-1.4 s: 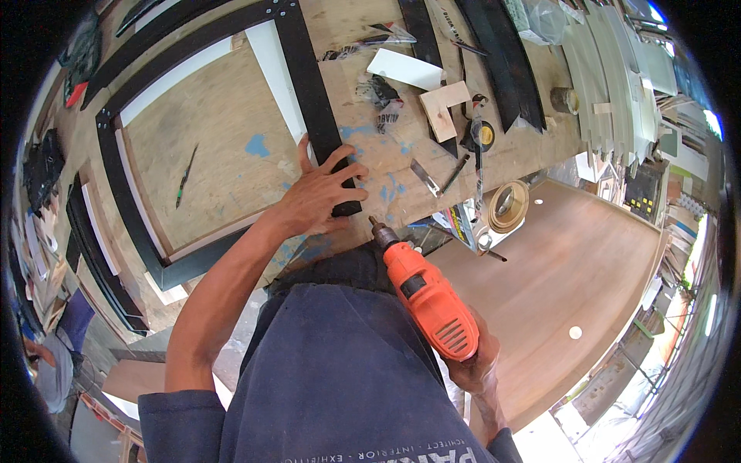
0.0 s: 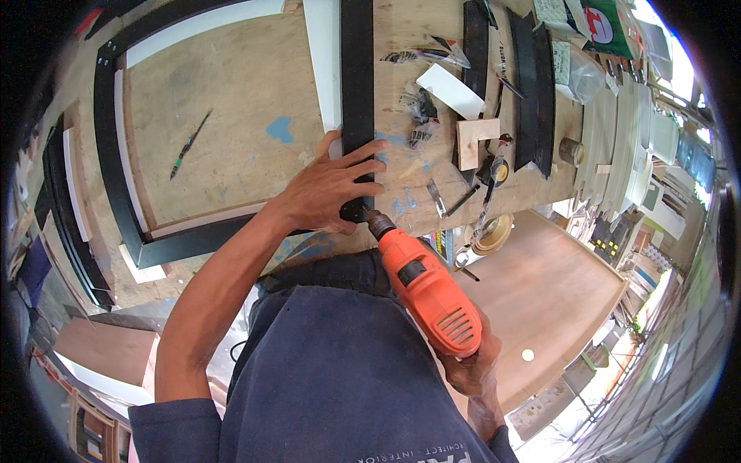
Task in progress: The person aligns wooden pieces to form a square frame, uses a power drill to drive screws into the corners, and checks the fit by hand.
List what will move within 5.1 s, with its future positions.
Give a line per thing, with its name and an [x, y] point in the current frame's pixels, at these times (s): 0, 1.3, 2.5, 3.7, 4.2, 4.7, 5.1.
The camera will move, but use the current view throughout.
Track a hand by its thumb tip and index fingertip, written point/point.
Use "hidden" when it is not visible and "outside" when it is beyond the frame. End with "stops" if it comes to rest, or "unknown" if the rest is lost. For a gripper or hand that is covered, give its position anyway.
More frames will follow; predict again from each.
left hand: [344, 229]/[374, 196] [351, 238]/[383, 194] [359, 208]/[380, 195] [348, 236]/[381, 197] [347, 235]/[381, 197] [346, 238]/[380, 199] [348, 232]/[381, 197]
right hand: [434, 339]/[460, 299] [439, 350]/[471, 293] [434, 353]/[469, 292] [431, 358]/[467, 296] stops

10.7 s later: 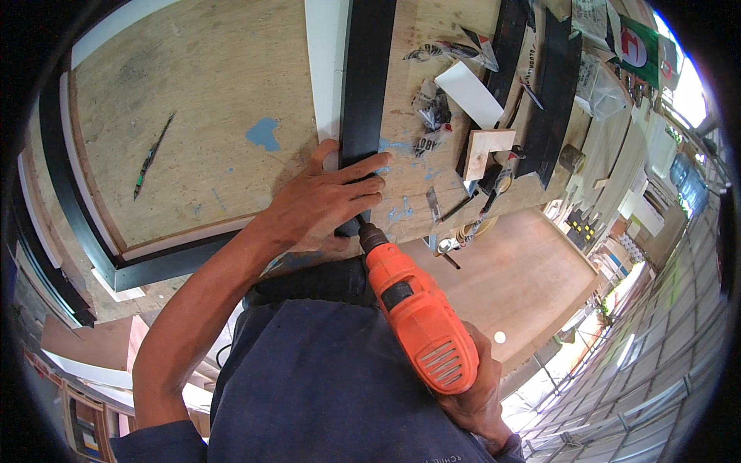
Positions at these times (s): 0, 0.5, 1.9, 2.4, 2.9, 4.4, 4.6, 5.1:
orange power drill: [416, 313] [415, 313] [409, 310] [418, 339] [410, 330] [402, 313] [403, 311] [412, 306]
left hand: [337, 250]/[372, 205] [336, 249]/[372, 204] [332, 244]/[367, 202] [329, 229]/[359, 193] [328, 238]/[354, 192] [325, 238]/[365, 197] [327, 236]/[364, 196] [333, 238]/[367, 200]
right hand: [419, 376]/[460, 321] [418, 376]/[459, 321] [421, 369]/[455, 320] [414, 390]/[448, 359] [397, 375]/[424, 353] [403, 370]/[430, 338] [407, 368]/[441, 331] [410, 365]/[448, 329]

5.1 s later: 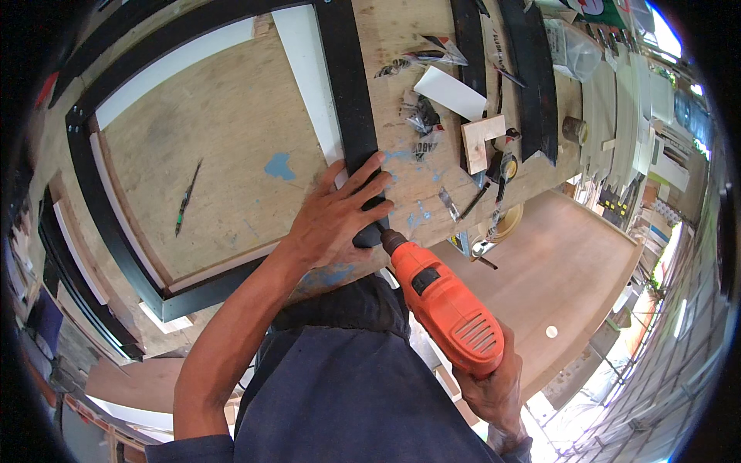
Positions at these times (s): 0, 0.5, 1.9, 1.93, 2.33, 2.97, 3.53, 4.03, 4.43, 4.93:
orange power drill: [443, 301] [445, 299] [443, 300] [443, 300] [443, 299] [444, 300] [444, 300] [458, 317] [452, 326] [440, 315]
right hand: [451, 360]/[482, 317] [453, 358]/[484, 315] [454, 357]/[484, 313] [454, 357]/[484, 313] [454, 359]/[484, 313] [453, 358]/[485, 313] [454, 358]/[484, 313] [464, 379]/[494, 334] [452, 383]/[482, 347] [440, 373]/[472, 334]

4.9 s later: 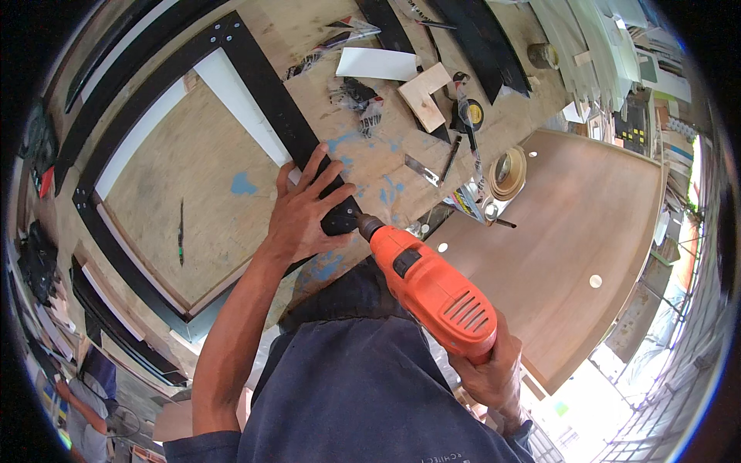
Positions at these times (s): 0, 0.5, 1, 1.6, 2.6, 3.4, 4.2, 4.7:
orange power drill: [431, 286] [425, 275] [425, 267] [421, 269] [423, 269] [423, 267] [440, 286] [442, 300]
right hand: [446, 349]/[471, 299] [451, 338]/[468, 289] [456, 331]/[473, 271] [445, 332]/[470, 270] [459, 333]/[470, 274] [456, 333]/[468, 272] [467, 351]/[486, 299] [457, 359]/[482, 314]

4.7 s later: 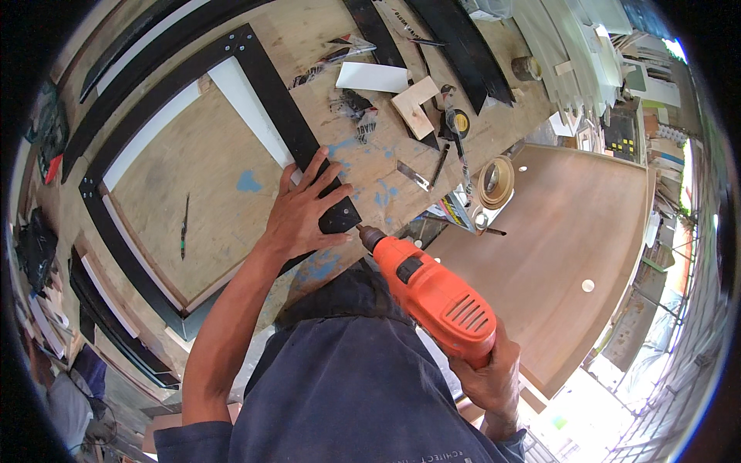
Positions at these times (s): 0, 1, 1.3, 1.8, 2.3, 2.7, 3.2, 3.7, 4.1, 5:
orange power drill: [432, 294] [418, 283] [413, 280] [413, 275] stops
right hand: [449, 352]/[471, 306] [440, 344]/[457, 292] [439, 339]/[457, 283] [444, 331]/[455, 274] [441, 328]/[456, 272] stops

